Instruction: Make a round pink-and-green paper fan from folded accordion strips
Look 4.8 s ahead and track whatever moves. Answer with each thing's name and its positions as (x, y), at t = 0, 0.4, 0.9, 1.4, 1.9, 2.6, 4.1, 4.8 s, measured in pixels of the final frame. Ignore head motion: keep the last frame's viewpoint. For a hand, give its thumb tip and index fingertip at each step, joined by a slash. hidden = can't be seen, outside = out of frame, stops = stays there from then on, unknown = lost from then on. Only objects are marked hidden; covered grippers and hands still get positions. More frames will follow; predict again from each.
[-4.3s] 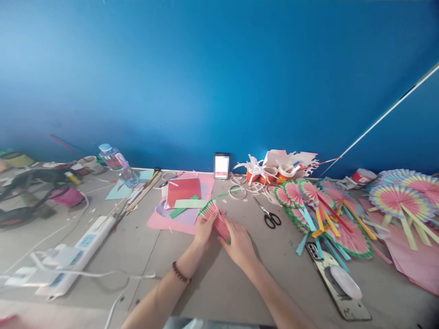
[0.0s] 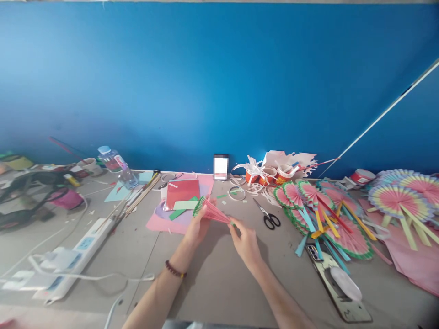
pink-and-green pleated paper: (215, 213) (216, 211) (216, 217) (219, 218) (221, 223) (221, 223) (233, 221) (231, 219)
left hand: (206, 206)/(210, 198) (219, 219)/(223, 212) (213, 213)/(215, 214) (217, 216)/(219, 218) (219, 222)/(222, 224) (221, 221)/(224, 222) (162, 188)/(162, 183) (165, 191)/(165, 191)
right hand: (232, 225)/(226, 219) (235, 223)/(230, 218) (229, 229)/(227, 216) (227, 227)/(226, 229) (225, 228)/(225, 230) (227, 227)/(226, 229) (240, 225)/(236, 226) (238, 226)/(235, 222)

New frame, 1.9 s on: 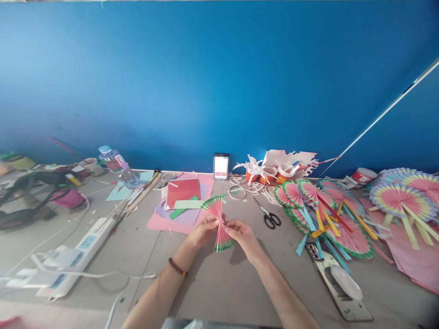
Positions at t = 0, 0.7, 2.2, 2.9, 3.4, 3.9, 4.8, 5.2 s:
pink-and-green pleated paper: (220, 222) (221, 222) (232, 219) (230, 216) (232, 218) (234, 221) (232, 224) (232, 224)
white card wound with red thread: (164, 193) (164, 193) hidden hidden hidden (163, 192) (223, 198) (232, 209)
left hand: (219, 221)/(222, 223) (221, 220)/(224, 221) (163, 188)/(162, 182) (166, 191)/(165, 190) (165, 198)/(168, 187) (166, 197)/(164, 183) (214, 216)/(209, 204) (219, 220)/(218, 208)
right hand: (225, 227)/(225, 229) (227, 226)/(226, 228) (239, 224)/(236, 225) (238, 225)/(235, 221) (237, 226)/(235, 222) (236, 226)/(234, 222) (236, 216)/(234, 210) (238, 215)/(235, 211)

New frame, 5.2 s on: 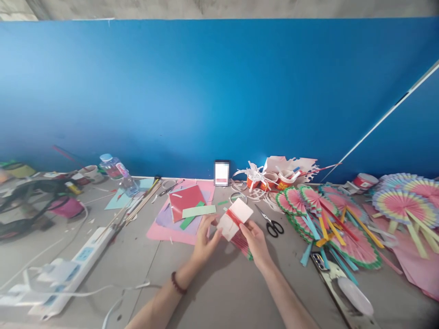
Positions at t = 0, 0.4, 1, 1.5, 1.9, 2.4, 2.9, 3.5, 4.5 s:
white card wound with red thread: (235, 218) (228, 227) (228, 226) (226, 223) (223, 221) (211, 220) (210, 218) (210, 236) (209, 214)
left hand: (220, 229)/(220, 217) (221, 224)/(224, 222) (225, 235)/(230, 228) (221, 232)/(229, 227) (219, 227)/(223, 220) (206, 215)/(212, 215) (205, 213)/(206, 210) (208, 227)/(212, 224) (204, 217)/(210, 212)
right hand: (240, 224)/(237, 219) (238, 227)/(245, 210) (238, 228)/(236, 228) (239, 228)/(235, 223) (241, 228)/(237, 229) (253, 218)/(253, 221) (283, 216)/(282, 219) (311, 218)/(311, 221) (313, 217)/(312, 220)

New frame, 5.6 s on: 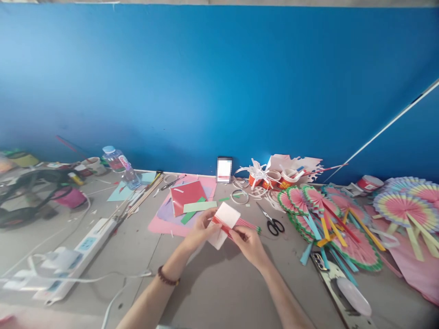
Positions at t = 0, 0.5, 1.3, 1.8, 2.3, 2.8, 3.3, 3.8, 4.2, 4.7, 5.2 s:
white card wound with red thread: (223, 226) (215, 224) (213, 226) (211, 227) (207, 226) (201, 222) (205, 226) (210, 221) stops
black-handled scissors: (272, 223) (272, 223) (272, 223) (271, 222) (272, 221) (243, 246) (236, 246) (238, 243) stops
left hand: (221, 223)/(223, 213) (221, 222)/(224, 225) (213, 217)/(226, 220) (211, 217)/(222, 222) (207, 216)/(215, 223) (201, 212)/(210, 217) (205, 216)/(213, 218) (208, 215)/(216, 215) (210, 215)/(216, 216) (209, 216)/(216, 217) (210, 217)/(214, 219)
right hand: (231, 231)/(232, 242) (238, 226)/(235, 232) (257, 220)/(254, 215) (273, 225)/(277, 223) (271, 221)/(274, 225) (251, 250)/(242, 257) (239, 247)/(234, 258) (242, 244)/(233, 254) (234, 242)/(233, 253) (235, 244)/(235, 254) (241, 238)/(235, 253)

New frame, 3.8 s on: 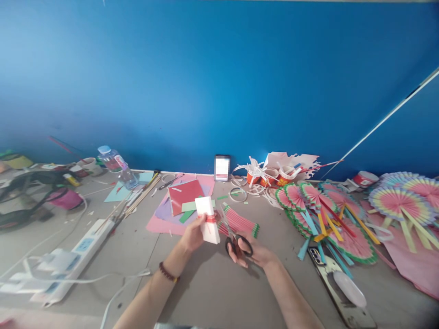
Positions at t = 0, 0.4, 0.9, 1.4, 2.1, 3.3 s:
black-handled scissors: (235, 240) (232, 239) (232, 239) (234, 239) (262, 223) (274, 213)
right hand: (240, 241)/(231, 251) (231, 240)/(231, 250) (233, 241)/(233, 251) (239, 235)/(233, 250) (263, 221)/(256, 232) (271, 214)/(269, 211)

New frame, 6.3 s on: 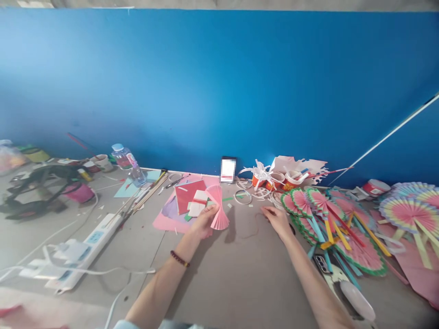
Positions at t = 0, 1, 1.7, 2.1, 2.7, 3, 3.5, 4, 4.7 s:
pink-and-green pleated paper: (219, 209) (221, 213) (226, 213) stops
piece of red thread: (251, 224) (232, 216) (227, 212) stops
left hand: (219, 208)/(218, 212) (221, 210)/(223, 214) (226, 212)/(227, 213) (226, 212)/(228, 213) (223, 209)/(226, 211) (229, 214)/(230, 211) (228, 214)/(229, 213) stops
right hand: (261, 208)/(262, 210) (231, 212)/(229, 215) (228, 210)/(230, 213) (229, 209)/(231, 213) (227, 211)/(229, 213) (228, 210)/(231, 212) (227, 210)/(233, 214) (228, 210)/(232, 215) (228, 210)/(229, 212)

